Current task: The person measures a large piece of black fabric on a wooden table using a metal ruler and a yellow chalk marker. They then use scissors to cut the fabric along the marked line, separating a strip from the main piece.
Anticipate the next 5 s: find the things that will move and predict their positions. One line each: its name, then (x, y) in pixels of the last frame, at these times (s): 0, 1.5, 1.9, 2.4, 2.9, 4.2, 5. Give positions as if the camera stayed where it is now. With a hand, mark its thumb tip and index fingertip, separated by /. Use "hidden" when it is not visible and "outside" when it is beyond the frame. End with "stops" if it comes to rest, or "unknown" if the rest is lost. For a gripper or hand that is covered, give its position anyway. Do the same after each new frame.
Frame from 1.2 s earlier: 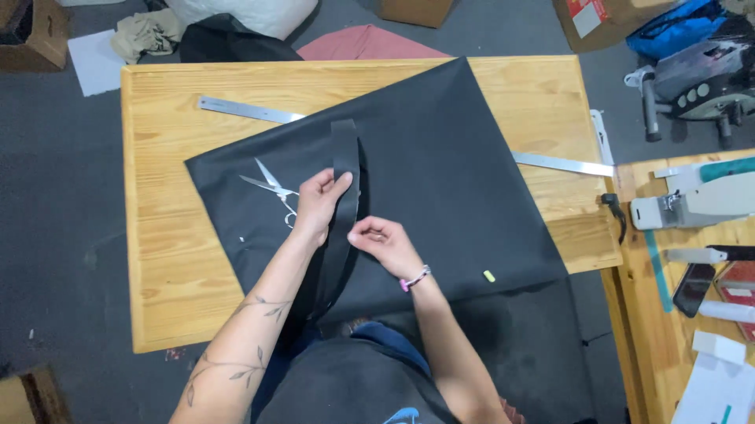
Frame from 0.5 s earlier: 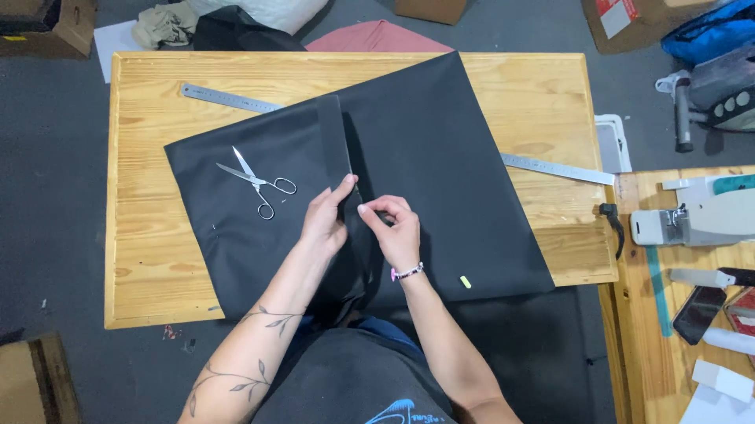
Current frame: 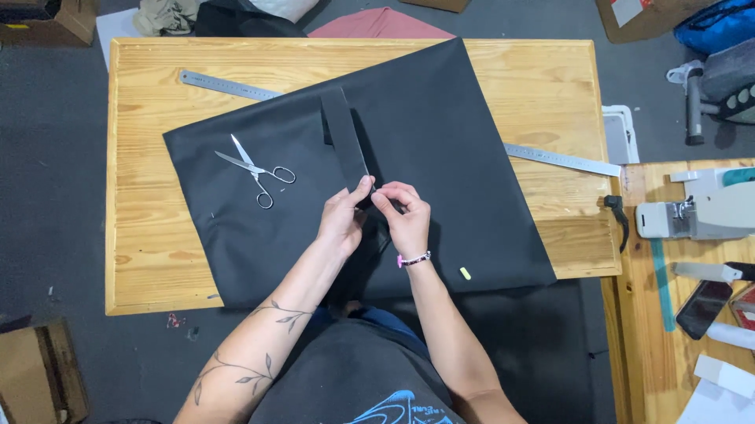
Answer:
black fabric strip: (360, 188) (360, 148) (353, 149) (346, 156) (348, 143) (594, 127) (677, 134)
left hand: (369, 177)/(370, 178) (366, 211)/(365, 207) (373, 213)/(365, 212) (370, 211)/(361, 213) (376, 203)/(367, 203) (490, 200)/(477, 174) (434, 237)/(386, 215)
right hand: (374, 195)/(377, 192) (370, 238)/(370, 237) (372, 232)/(374, 228) (370, 231)/(373, 227) (453, 231)/(455, 230) (635, 131)/(643, 123) (545, 181)/(544, 178)

